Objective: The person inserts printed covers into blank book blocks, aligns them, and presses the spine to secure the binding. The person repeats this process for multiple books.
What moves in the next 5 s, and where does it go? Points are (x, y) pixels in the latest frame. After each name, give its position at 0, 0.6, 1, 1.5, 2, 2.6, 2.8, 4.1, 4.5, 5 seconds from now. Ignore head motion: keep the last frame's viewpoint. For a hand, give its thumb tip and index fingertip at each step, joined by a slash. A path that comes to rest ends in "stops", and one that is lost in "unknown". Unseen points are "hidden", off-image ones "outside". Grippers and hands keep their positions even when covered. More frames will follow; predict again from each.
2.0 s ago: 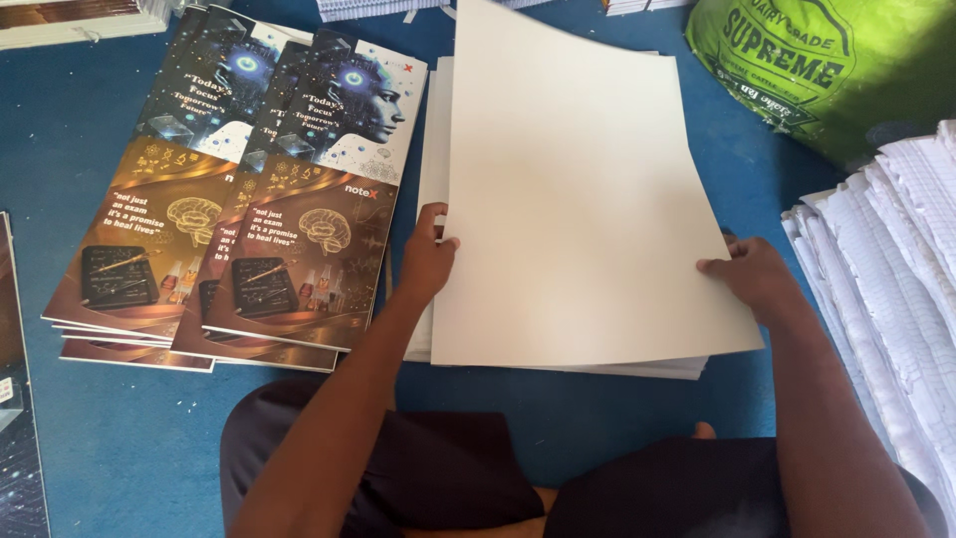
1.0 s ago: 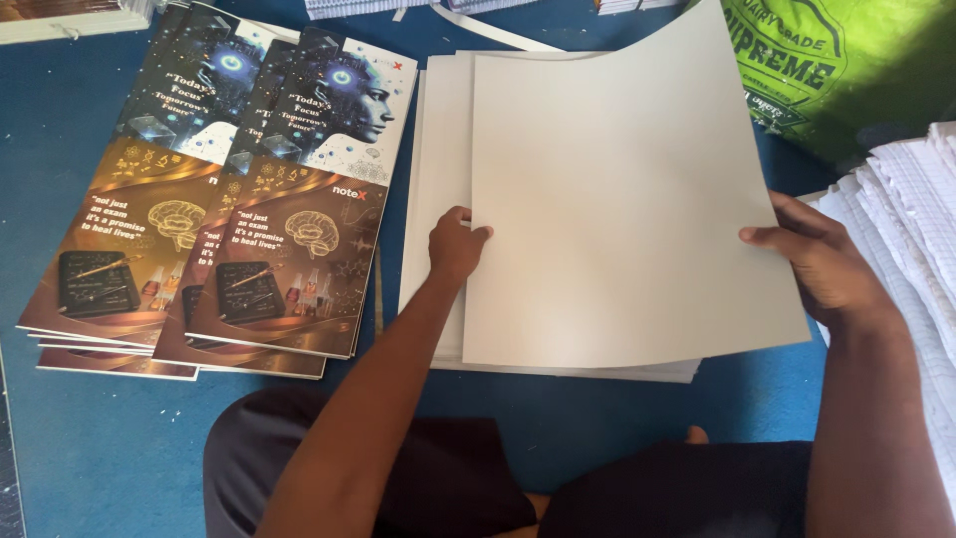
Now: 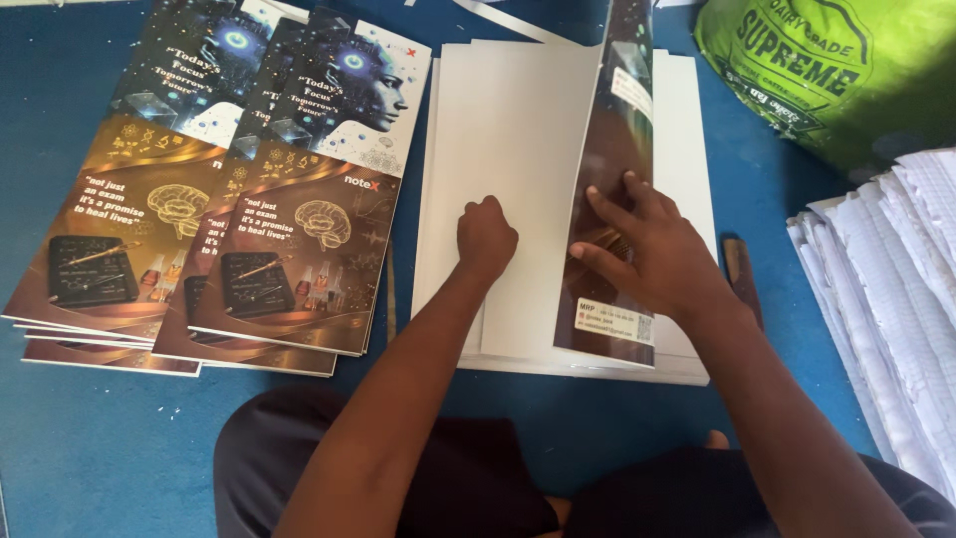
printed book cover with white inside: (612, 179) (582, 182) (570, 180) stops
left hand: (499, 229)/(495, 223) (522, 172)/(515, 209) (532, 200)/(512, 222) (533, 210)/(504, 220) (520, 223)/(495, 217) (506, 222)/(497, 217) (505, 222)/(498, 218) (517, 207)/(522, 196) (536, 240)/(526, 188) (536, 257)/(551, 185)
right hand: (579, 255)/(594, 196) (556, 269)/(541, 218) (548, 242)/(546, 204) (579, 182)/(616, 133) (568, 192)/(606, 141) (561, 195)/(600, 145) (560, 196)/(599, 148) (557, 204)/(589, 164) (559, 204)/(591, 165) (639, 197)/(645, 172)

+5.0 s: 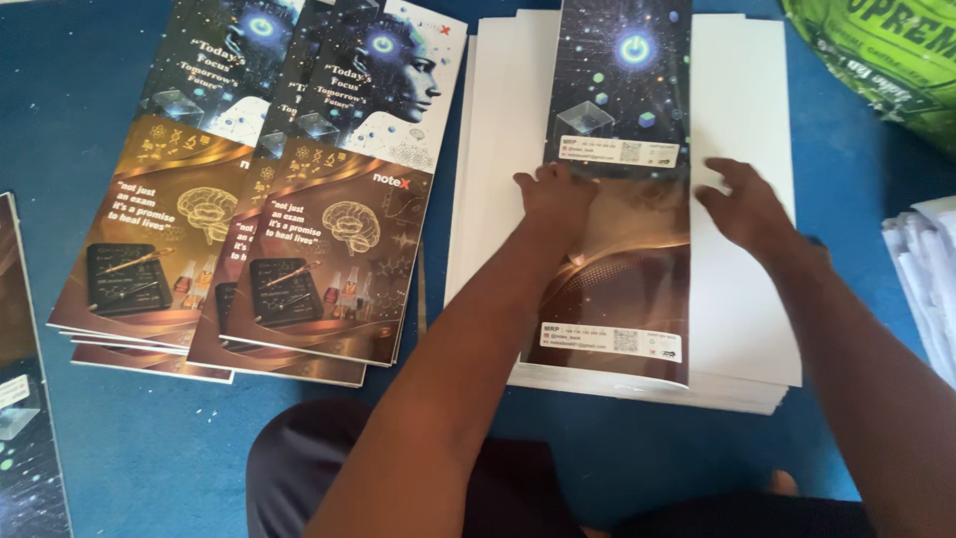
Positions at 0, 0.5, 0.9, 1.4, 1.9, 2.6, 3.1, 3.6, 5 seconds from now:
brown wooden pressing block: (821, 302) (821, 302) (833, 301) (774, 204) (684, 225) (709, 120) (714, 53) (699, 14) (695, 186)
right hand: (697, 193)/(705, 162) (813, 268)/(843, 241) (823, 326)/(843, 321) (785, 238)/(787, 206) (702, 254)/(692, 209) (721, 161)/(724, 114) (720, 105)/(732, 55) (698, 66)/(722, 16) (716, 211)/(703, 173)

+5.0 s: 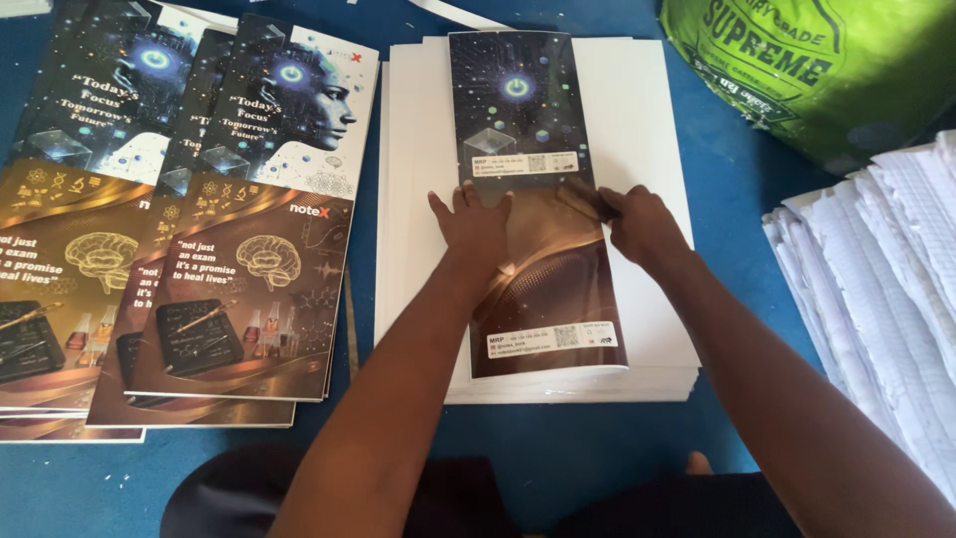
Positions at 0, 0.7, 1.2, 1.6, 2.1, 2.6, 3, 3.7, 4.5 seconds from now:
brown wooden pressing block: (589, 200) (610, 263) (644, 291) (625, 273) (616, 263) (617, 293) (620, 334) (624, 357) (726, 288)
left hand: (512, 266)/(510, 189) (509, 272)/(507, 191) (507, 274)/(507, 192) (508, 274)/(509, 190) (509, 276)/(509, 192) (508, 274)/(505, 191) (506, 274)/(505, 192) (509, 274)/(507, 190) (499, 266)/(499, 206)
right hand: (615, 221)/(600, 188) (632, 285)/(617, 246) (665, 319)/(651, 279) (644, 299)/(639, 264) (622, 274)/(614, 242) (620, 304)/(611, 271) (626, 346)/(603, 315) (635, 366)/(606, 346) (725, 274)/(722, 261)

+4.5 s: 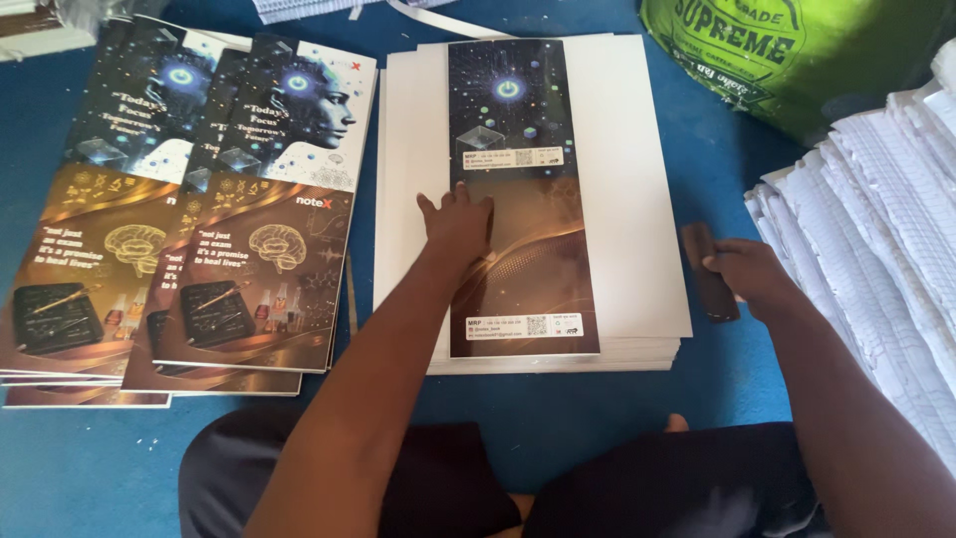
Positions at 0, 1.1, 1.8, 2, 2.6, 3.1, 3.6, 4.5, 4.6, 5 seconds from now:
printed book cover with white inside: (517, 187) (518, 195) (503, 194) (502, 188) (457, 168) (380, 181) (311, 187) (267, 222) stops
printed book cover with white inside: (624, 187) (624, 187) (624, 187) (624, 187) (624, 187) (624, 187) (624, 187) (624, 187) (624, 187) (528, 199)
brown wooden pressing block: (708, 272) (721, 305) stops
left hand: (488, 256)/(487, 200) (475, 308)/(469, 277) (580, 264)/(515, 243) (573, 268)/(516, 226) (458, 239)/(445, 208) (313, 245)/(296, 230) (226, 250)/(217, 219) (217, 304)/(180, 269) (220, 308)/(187, 276) (255, 296)/(238, 298)
right hand: (708, 259)/(706, 247) (584, 310)/(609, 280) (595, 265)/(553, 274) (601, 268)/(538, 288) (590, 274)/(562, 300) (580, 279)/(561, 307) (578, 277)/(561, 307) (580, 274)/(566, 300) (589, 270)/(581, 293) (649, 288)/(683, 298)

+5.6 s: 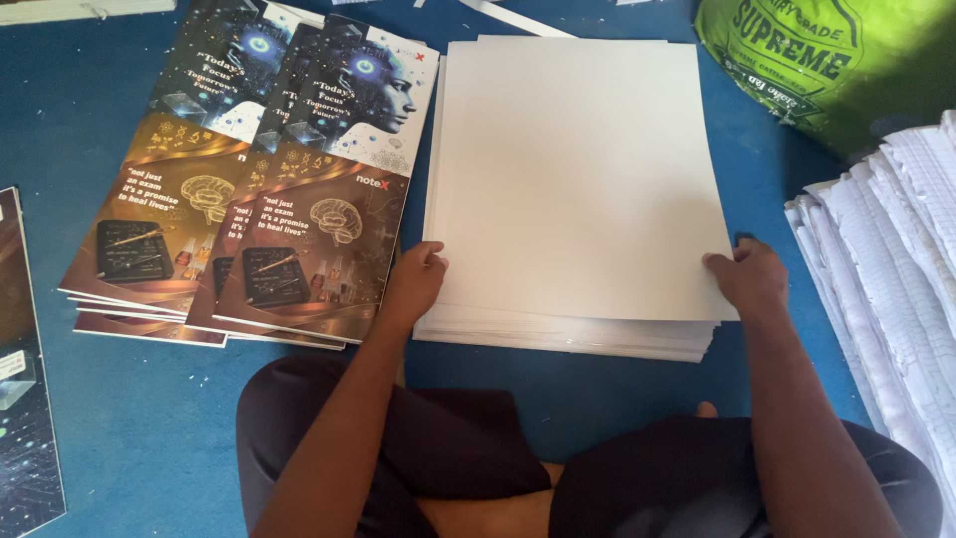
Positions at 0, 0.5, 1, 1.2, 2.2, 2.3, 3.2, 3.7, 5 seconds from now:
printed book cover with white inside: (577, 176) (584, 173) (605, 195) (611, 190) (608, 185) (600, 184) (594, 166) (579, 163) (577, 176)
left hand: (443, 260)/(440, 245) (441, 241)/(435, 232) (466, 257)/(461, 241) (467, 238)/(460, 227) (484, 226)/(481, 198) (489, 226)/(487, 197) (501, 225)/(500, 205) (527, 193)/(515, 206) (523, 206)/(496, 198)
right hand: (708, 260)/(734, 257) (739, 240)/(741, 231) (747, 234)/(757, 241) (750, 223)/(761, 222) (707, 186)/(709, 158) (688, 191)/(701, 164) (553, 230)/(543, 198) (532, 230)/(523, 202) (567, 165)/(602, 125)

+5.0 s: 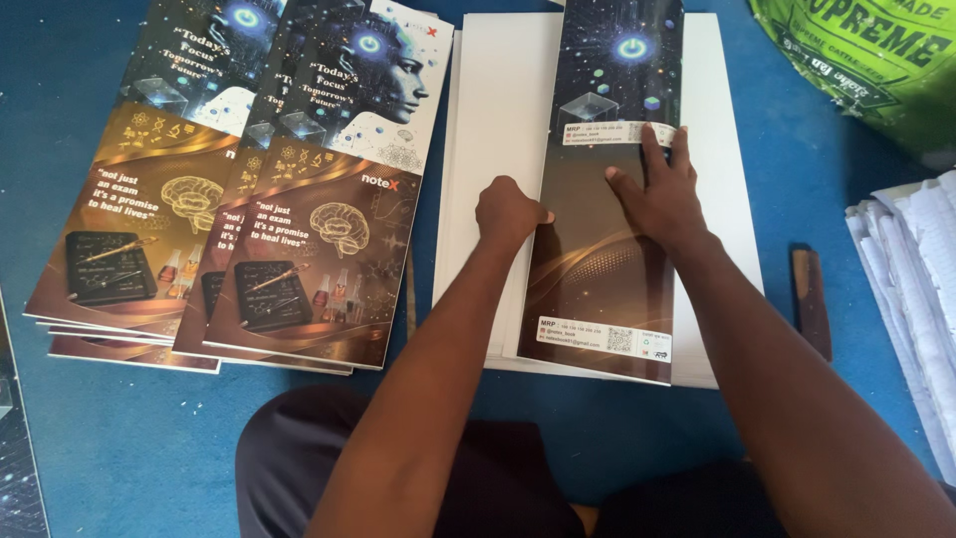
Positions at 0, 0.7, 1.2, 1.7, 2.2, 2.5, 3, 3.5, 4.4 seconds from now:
brown wooden pressing block: (811, 302) (811, 302) (811, 302) (811, 302) (811, 302) (811, 302) (811, 302) (811, 302) (676, 212)
left hand: (552, 218)/(520, 207) (540, 215)/(524, 206) (538, 214)/(524, 207) (540, 192)/(541, 188) (572, 229)/(569, 195) (584, 263)/(575, 184) (579, 263)/(583, 174) stops
right hand: (608, 176)/(650, 127) (596, 181)/(635, 131) (593, 182)/(633, 134) (592, 183)/(632, 138) (591, 188)/(625, 150) (591, 186)/(626, 146) (644, 182)/(651, 153) (788, 264)/(793, 241) (688, 235)/(671, 198)

